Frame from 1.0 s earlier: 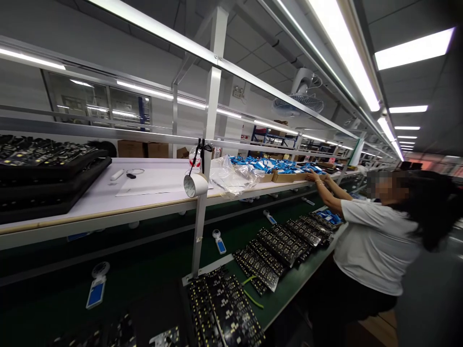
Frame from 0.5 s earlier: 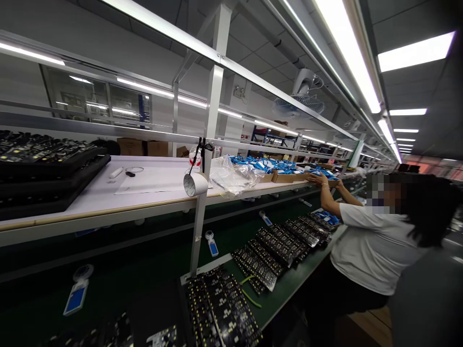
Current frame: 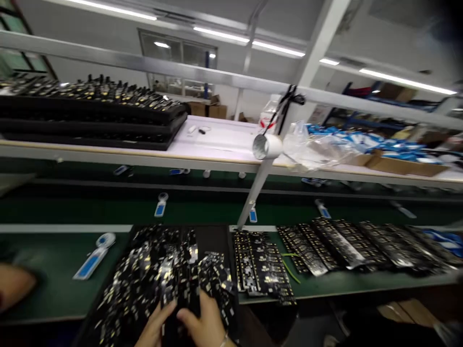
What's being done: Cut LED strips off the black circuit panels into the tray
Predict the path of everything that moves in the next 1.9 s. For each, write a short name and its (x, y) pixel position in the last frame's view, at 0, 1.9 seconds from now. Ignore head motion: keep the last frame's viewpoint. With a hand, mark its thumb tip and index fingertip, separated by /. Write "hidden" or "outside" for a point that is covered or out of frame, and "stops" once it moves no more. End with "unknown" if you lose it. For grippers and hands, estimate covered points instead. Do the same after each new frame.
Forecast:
left hand: (177, 299)/(173, 290) (189, 320)/(188, 302)

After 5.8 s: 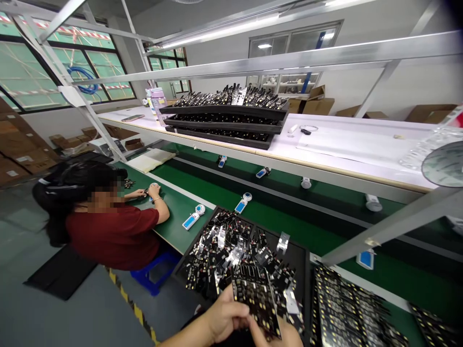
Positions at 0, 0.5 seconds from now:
black circuit panel with yellow LEDs: (256, 305) (251, 293)

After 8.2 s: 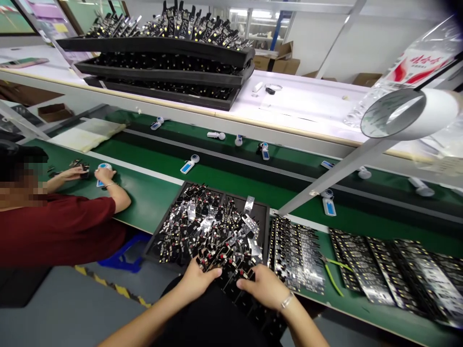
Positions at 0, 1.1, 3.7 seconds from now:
long black circuit board strip: (230, 275) (238, 277) (231, 251)
left hand: (220, 268)/(217, 254) (227, 272)/(219, 256) (214, 259)/(215, 252)
right hand: (241, 283)/(244, 286) (258, 275)/(271, 249) (228, 262)/(221, 282)

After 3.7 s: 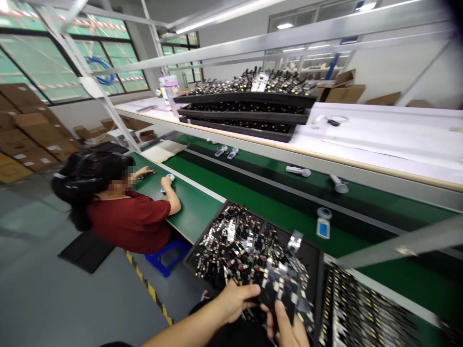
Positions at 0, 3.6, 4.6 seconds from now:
long black circuit board strip: (281, 289) hidden (101, 174)
left hand: (262, 291)/(261, 283) (64, 185)/(65, 183) (128, 154)/(131, 156)
right hand: (278, 301)/(267, 323) (131, 175)/(131, 180) (136, 160)/(137, 163)

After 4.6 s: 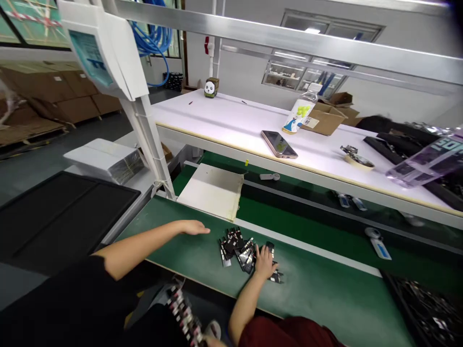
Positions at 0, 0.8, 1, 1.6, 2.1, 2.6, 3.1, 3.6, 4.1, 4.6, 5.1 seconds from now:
long black circuit board strip: (184, 316) (182, 258) (181, 246) (198, 265) (203, 266) (206, 266) (203, 253) (210, 251) (230, 241) (226, 245) (231, 245)
left hand: (209, 228)/(206, 226) (161, 216)/(159, 207) (169, 219)/(178, 209) (188, 246)/(196, 233) (195, 251)/(203, 243) (199, 251)/(205, 241) (200, 248)/(201, 240) (204, 250)/(206, 240) (224, 240)/(223, 232) (219, 249)/(219, 239) (219, 244)/(220, 228)

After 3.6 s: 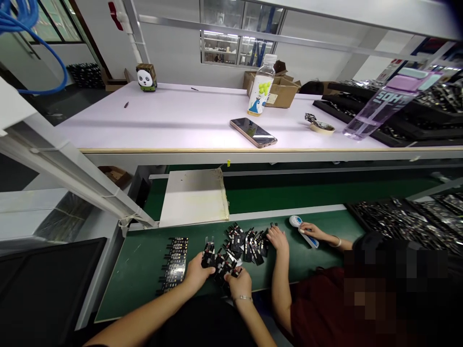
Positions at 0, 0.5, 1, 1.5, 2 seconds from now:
long black circuit board strip: (220, 264) (234, 244) (232, 248) (236, 246) (237, 249)
left hand: (214, 268)/(211, 256) (229, 247)/(225, 239) (228, 258)/(224, 248) (226, 253)/(220, 235) (178, 263)/(173, 247)
right hand: (228, 275)/(231, 272) (242, 248)/(247, 245) (230, 256)/(231, 261) (249, 256)/(250, 259) (226, 287)/(227, 285)

